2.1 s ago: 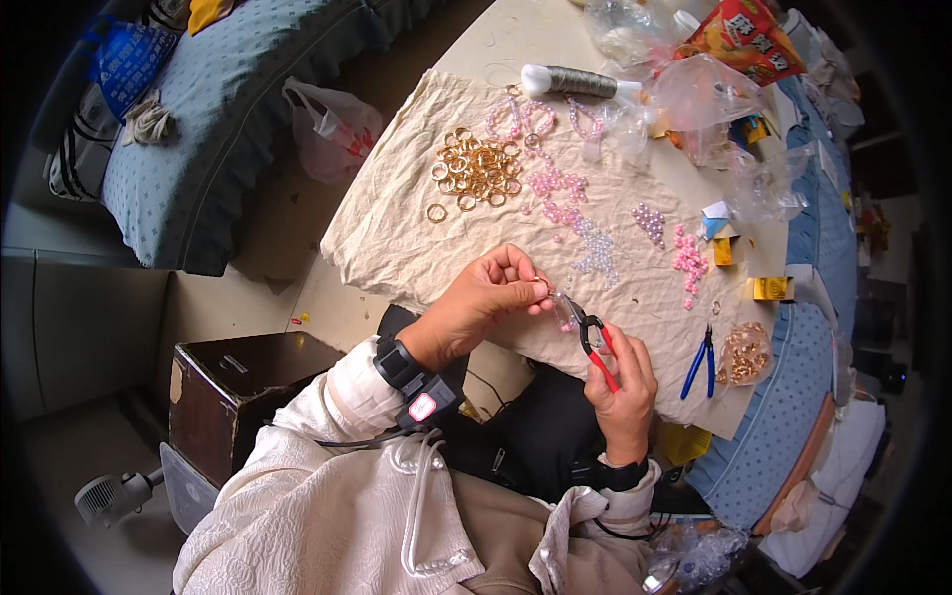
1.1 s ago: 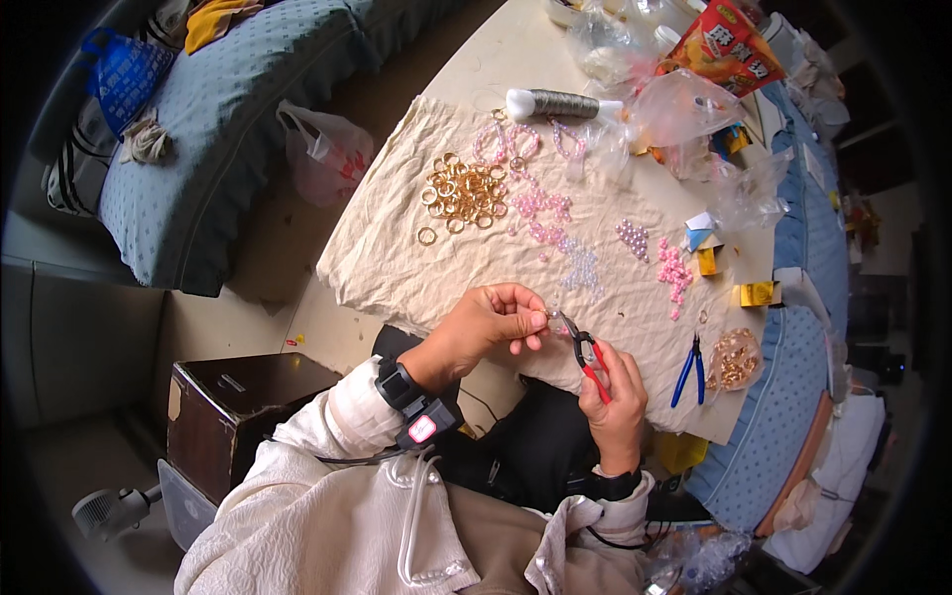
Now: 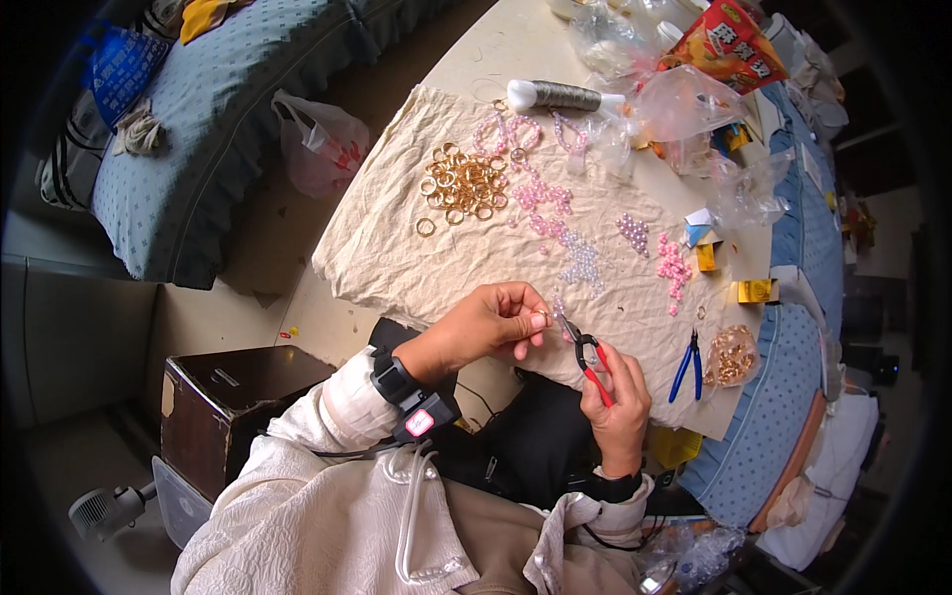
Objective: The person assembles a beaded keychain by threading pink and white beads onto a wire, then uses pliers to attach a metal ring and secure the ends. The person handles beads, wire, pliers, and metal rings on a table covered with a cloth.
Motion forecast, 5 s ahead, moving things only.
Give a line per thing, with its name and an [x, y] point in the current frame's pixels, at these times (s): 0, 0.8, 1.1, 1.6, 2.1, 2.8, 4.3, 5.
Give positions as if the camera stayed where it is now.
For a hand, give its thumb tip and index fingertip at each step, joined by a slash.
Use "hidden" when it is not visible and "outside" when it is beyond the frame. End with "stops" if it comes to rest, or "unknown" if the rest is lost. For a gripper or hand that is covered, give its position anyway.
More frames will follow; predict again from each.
red-handled pliers: [588, 356] [593, 355] [591, 362] [593, 360] [591, 362] [587, 355] [571, 351] [648, 336]
beaded keychain loop with gold ring: [558, 320] [562, 320] [560, 320] [554, 320] [559, 326] [558, 326] [537, 314] [542, 309]
left hand: [542, 319]/[543, 322] [539, 314]/[540, 324] [539, 306]/[539, 313] [542, 319]/[535, 324] [542, 315]/[544, 321] [540, 290]/[542, 296] [504, 279]/[511, 282] [525, 272]/[529, 273]
right hand: [589, 376]/[603, 343] [592, 379]/[607, 342] [586, 383]/[607, 346] [592, 382]/[610, 346] [588, 385]/[609, 349] [585, 381]/[607, 342] [570, 378]/[585, 345] [636, 353]/[667, 328]

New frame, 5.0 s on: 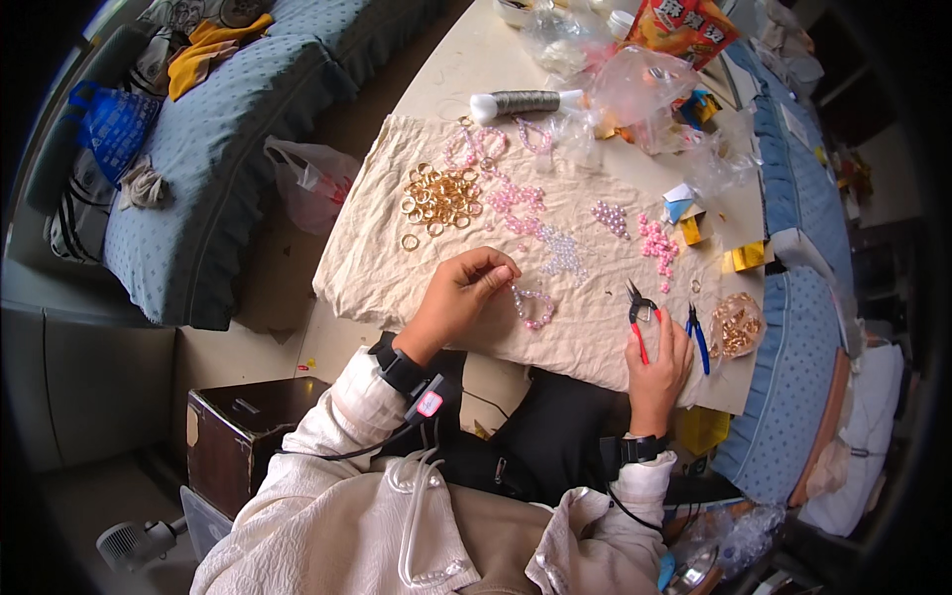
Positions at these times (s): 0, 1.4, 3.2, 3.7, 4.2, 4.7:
red-handled pliers: [643, 317] [649, 320] [653, 316] [589, 340] stops
beaded keychain loop with gold ring: [531, 305] [537, 331] [530, 330] [528, 330] [536, 334] [536, 340]
left hand: [509, 272]/[514, 272] [549, 330]/[552, 317] [533, 311]/[538, 310] [534, 311]/[543, 310] [540, 319]/[545, 318] [542, 323]/[549, 322]
right hand: [636, 337]/[663, 307] [569, 292]/[580, 305] [649, 353]/[668, 314] [602, 371]/[608, 335] stops

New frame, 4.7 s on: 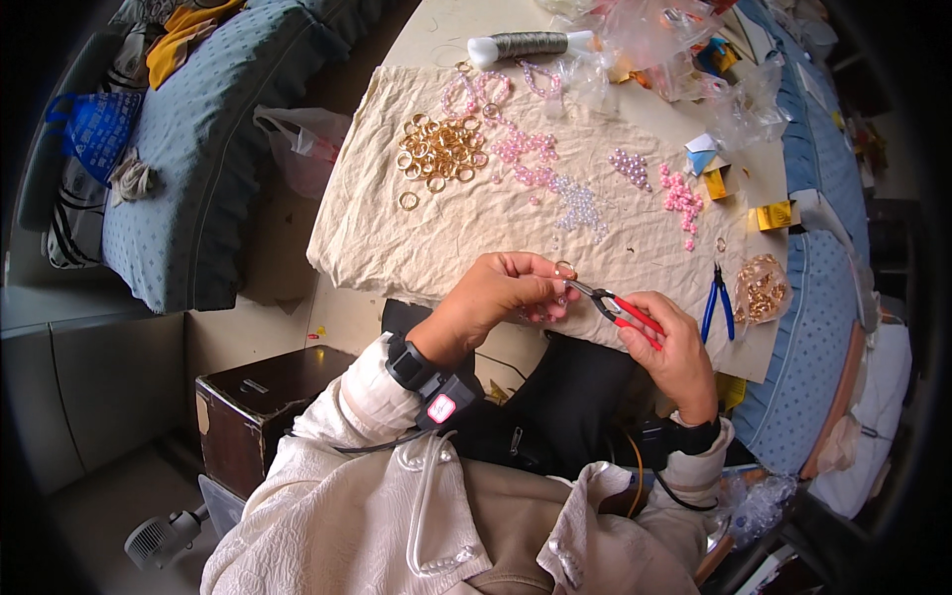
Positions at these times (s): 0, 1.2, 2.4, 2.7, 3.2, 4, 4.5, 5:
red-handled pliers: [616, 309] [662, 298] stops
blue-handled wire cutters: [718, 297] [718, 297] [714, 294] [726, 290] [589, 277] [628, 269] stops
beaded keychain loop with gold ring: [552, 302] [556, 313] [543, 299] [536, 294] [512, 284] [538, 294] [521, 292] [539, 304]
left hand: [558, 284]/[566, 282] [556, 291]/[565, 271] [550, 269]/[556, 282] [538, 260]/[550, 272] [510, 239]/[524, 251] [542, 275]/[548, 278] [528, 257]/[529, 261] [541, 283]/[545, 287]
right hand: [620, 331]/[629, 305] [570, 321]/[575, 295] [707, 310]/[729, 294] [730, 307]/[732, 292] [586, 286]/[598, 257] [544, 269]/[563, 269] [570, 286]/[579, 262] [547, 279]/[558, 280]

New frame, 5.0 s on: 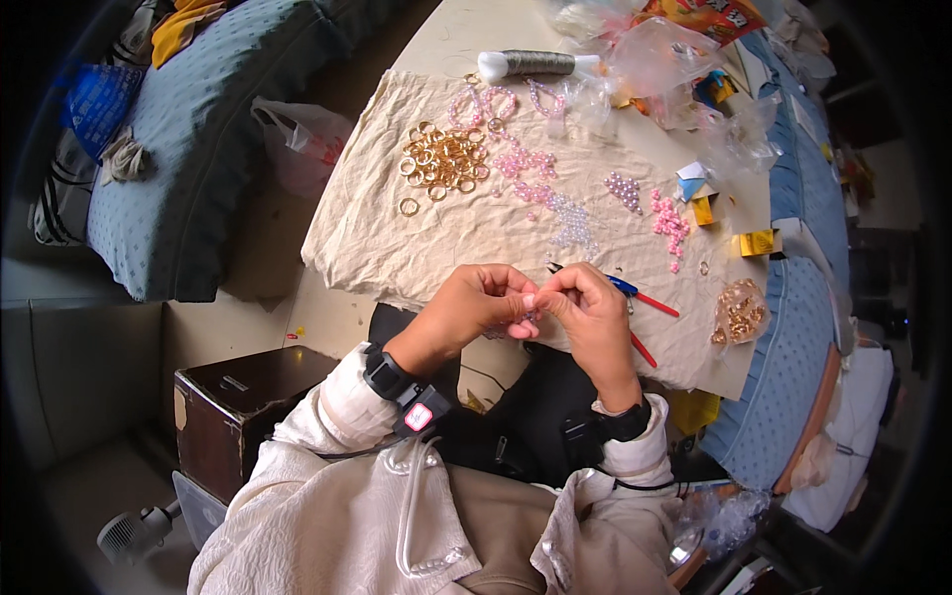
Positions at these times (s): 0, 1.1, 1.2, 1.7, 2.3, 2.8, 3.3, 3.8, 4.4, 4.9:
blue-handled wire cutters: [613, 284] [596, 285] [596, 290] [560, 295] [566, 301] [563, 298] [564, 301] stops
beaded keychain loop with gold ring: [530, 317] [508, 295] [508, 296] [509, 300] [508, 310] [509, 310] [513, 304] [514, 309] stops
left hand: [533, 296]/[536, 300] [513, 257]/[516, 266] [513, 258]/[516, 267] [515, 260]/[519, 267] [524, 273]/[525, 281] [523, 276]/[524, 284] [521, 269]/[522, 277] [528, 275]/[528, 281] stops
right hand: [539, 293]/[549, 295] [599, 309]/[609, 263] [597, 315]/[603, 269] [577, 319]/[577, 272] [587, 322]/[571, 278] [580, 315]/[572, 284] [570, 315]/[578, 297] [569, 321]/[578, 303] [574, 327]/[576, 296] [576, 325]/[576, 303]

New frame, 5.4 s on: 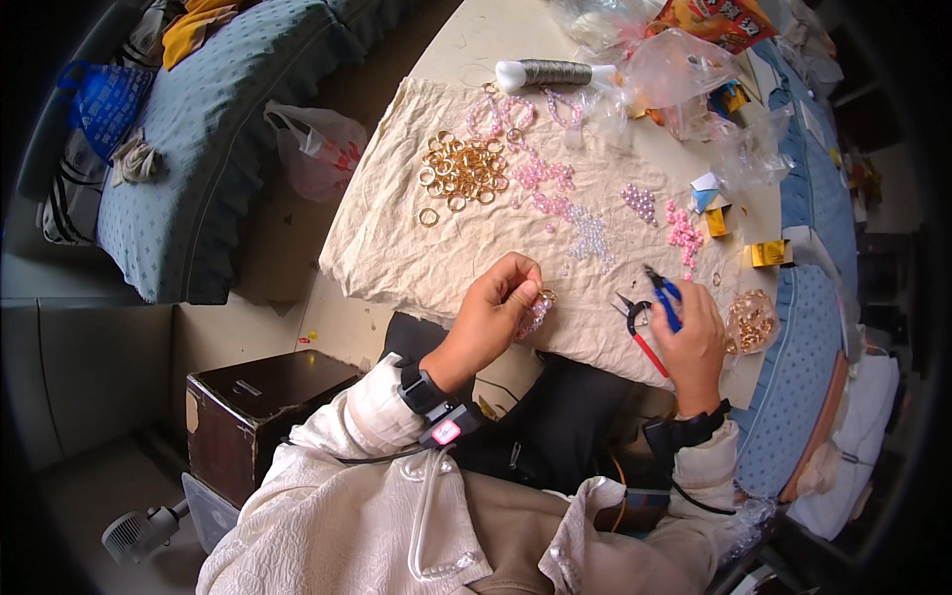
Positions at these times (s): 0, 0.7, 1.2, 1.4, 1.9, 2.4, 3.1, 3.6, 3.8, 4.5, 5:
blue-handled wire cutters: [665, 296] [689, 303] stops
beaded keychain loop with gold ring: [537, 311] [528, 311] [520, 291] [527, 292] [533, 287] [540, 289] [550, 292] [541, 314] [546, 315] [543, 308] [544, 305]
left hand: [538, 279]/[538, 286] [529, 275]/[531, 280] [517, 241]/[515, 243] [485, 238]/[483, 241] [500, 230]/[497, 235] [604, 242]/[611, 219] [544, 278]/[548, 285] [547, 281]/[549, 289] [548, 278]/[547, 278] [538, 274]/[542, 271] [540, 273]/[541, 267]
right hand: [661, 308]/[675, 287] [552, 303]/[550, 283] [547, 289]/[550, 280] [556, 286]/[558, 282] [559, 276]/[556, 275] [568, 274]/[559, 270] [549, 299]/[559, 267] [561, 291]/[561, 275] [563, 289]/[561, 280] [560, 284]/[561, 279] [556, 291]/[559, 281]

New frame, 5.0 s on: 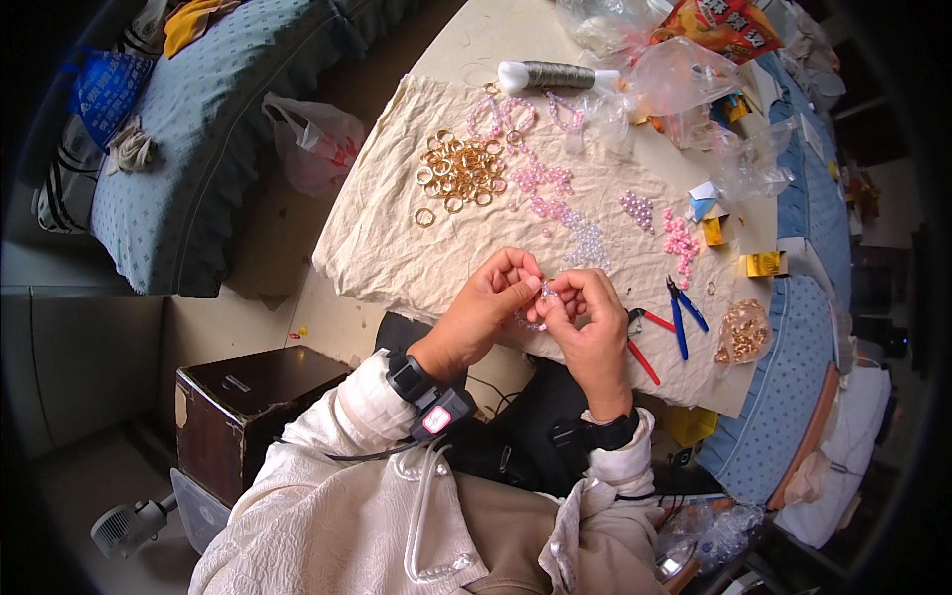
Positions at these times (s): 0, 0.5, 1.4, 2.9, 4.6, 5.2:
beaded keychain loop with gold ring: [538, 309] [539, 314] [537, 311] [552, 323] [532, 329] [540, 325]
left hand: [536, 277]/[537, 271] [543, 286]/[540, 279] [540, 287]/[525, 249] [549, 304]/[560, 284] [546, 299]/[542, 297] [540, 296]/[534, 292]
right hand: [551, 295]/[554, 285] [551, 306]/[553, 296] [565, 291]/[557, 271] [562, 297]/[575, 275] [557, 310]/[564, 297] [557, 306]/[563, 293]

